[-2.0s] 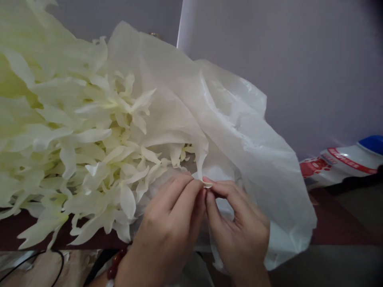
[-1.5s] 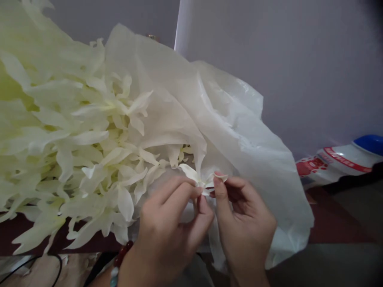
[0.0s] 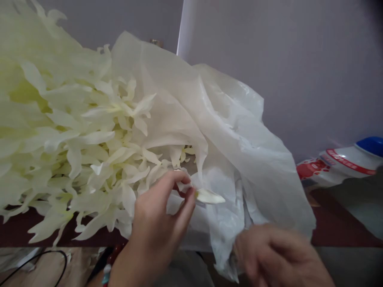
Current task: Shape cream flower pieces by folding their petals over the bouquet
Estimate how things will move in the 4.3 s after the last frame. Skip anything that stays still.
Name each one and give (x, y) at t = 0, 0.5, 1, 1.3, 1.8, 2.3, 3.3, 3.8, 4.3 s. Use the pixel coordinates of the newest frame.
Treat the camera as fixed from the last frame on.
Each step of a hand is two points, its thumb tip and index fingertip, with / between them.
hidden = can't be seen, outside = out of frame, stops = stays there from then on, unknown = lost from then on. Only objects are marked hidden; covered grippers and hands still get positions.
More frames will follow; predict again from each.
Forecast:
cream fabric flower piece: (200, 194) (205, 205) (204, 208) (204, 208) (205, 207) (203, 208) (205, 208) (204, 213) (201, 204)
left hand: (185, 187)/(191, 188) (187, 199)/(198, 208) (201, 206)/(207, 207) (202, 206)/(211, 213) (203, 204)/(208, 211) (202, 207)/(208, 216) (204, 207)/(211, 213) (202, 205)/(211, 218) (196, 206)/(204, 216)
right hand: (227, 219)/(223, 236) (198, 205)/(197, 207) (201, 204)/(200, 193) (200, 205)/(199, 194) (202, 206)/(206, 192) (199, 209)/(196, 207) (202, 213)/(211, 197) (200, 214)/(206, 200) (196, 214)/(195, 209)

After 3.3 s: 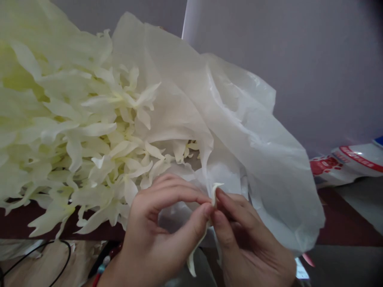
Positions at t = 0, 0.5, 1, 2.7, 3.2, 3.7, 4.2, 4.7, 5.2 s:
cream fabric flower piece: (213, 204) (212, 210) (209, 201) (197, 193) (198, 199) (203, 211) (208, 214) (209, 208) (216, 207)
left hand: (212, 204)/(220, 211) (210, 201)/(220, 216) (203, 202)/(213, 213) unknown
right hand: (207, 209)/(220, 194) (206, 210)/(214, 196) (202, 211)/(201, 206) (208, 183)/(209, 190) (201, 196)/(207, 205) (194, 210)/(204, 201) (198, 211)/(209, 207) (201, 209)/(206, 212) (206, 211)/(209, 217)

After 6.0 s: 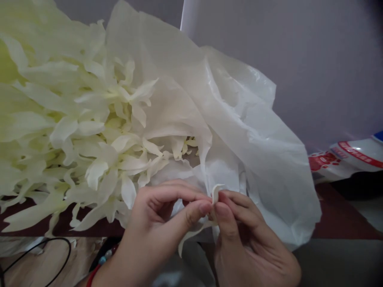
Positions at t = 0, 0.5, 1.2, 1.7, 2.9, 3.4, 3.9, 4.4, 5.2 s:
cream fabric flower piece: (214, 209) (213, 218) (217, 215) (212, 200) (214, 210) (208, 201) (210, 201) (212, 213) (212, 213)
left hand: (214, 203)/(223, 210) (223, 214)/(226, 217) (211, 216)/(225, 227) (202, 206)/(218, 214) (208, 214)/(221, 204) (198, 199)/(204, 203) (200, 209)/(208, 196) (205, 208)/(210, 216) (214, 210)/(216, 218)
right hand: (210, 202)/(212, 207) (216, 207)/(209, 213) (215, 217)/(213, 212) (207, 207)/(206, 202) (209, 190)/(207, 190) (219, 209)/(218, 188) (214, 213)/(219, 194) (211, 206)/(218, 194) (215, 207)/(213, 198)

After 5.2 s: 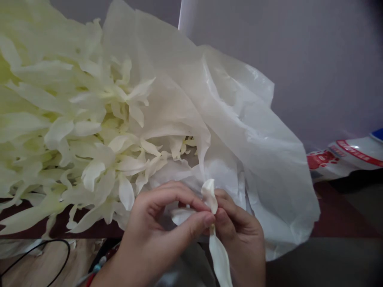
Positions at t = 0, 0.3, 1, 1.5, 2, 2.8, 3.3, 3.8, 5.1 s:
cream fabric flower piece: (211, 214) (209, 215) (201, 212) (207, 213) (210, 213) (203, 206) (200, 205) (206, 211) (206, 212)
left hand: (213, 210)/(215, 218) (211, 213)/(215, 218) (204, 209)/(211, 210) (199, 206)/(209, 219) (195, 209)/(205, 224) (198, 200)/(187, 183) (195, 201)/(192, 194) (199, 198)/(197, 192) (190, 207)/(207, 214)
right hand: (213, 208)/(211, 198) (209, 211)/(202, 201) (198, 212)/(199, 200) (203, 211)/(198, 207) (214, 195)/(205, 197) (205, 190)/(202, 192) (204, 201)/(202, 203) (205, 200)/(203, 205) (204, 197)/(210, 197)

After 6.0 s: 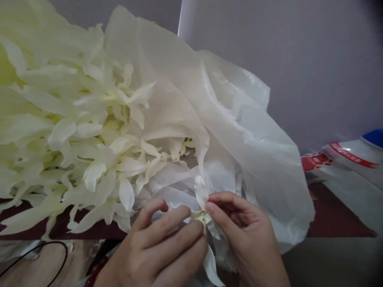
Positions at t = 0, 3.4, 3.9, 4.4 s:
stack of cream flower petals: hidden hidden (183, 143) (214, 184)
right hand: (202, 203)/(204, 202) (186, 146)/(186, 150) (182, 144)/(181, 149) (226, 181)/(222, 199)

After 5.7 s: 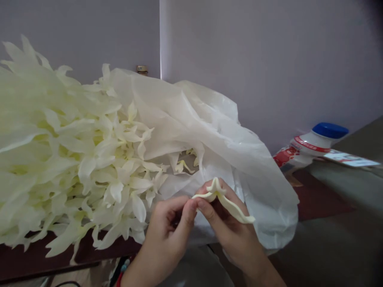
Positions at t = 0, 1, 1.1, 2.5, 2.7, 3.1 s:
stack of cream flower petals: (218, 195) (239, 233) (239, 234) (203, 260) (204, 245) (205, 235)
left hand: (198, 198)/(188, 228) (219, 236)/(208, 268) (215, 235)/(204, 267) unknown
right hand: (196, 197)/(199, 202) (213, 239)/(213, 254) (210, 235)/(211, 249) (195, 251)/outside (196, 240)/(226, 271) (197, 238)/(202, 256)

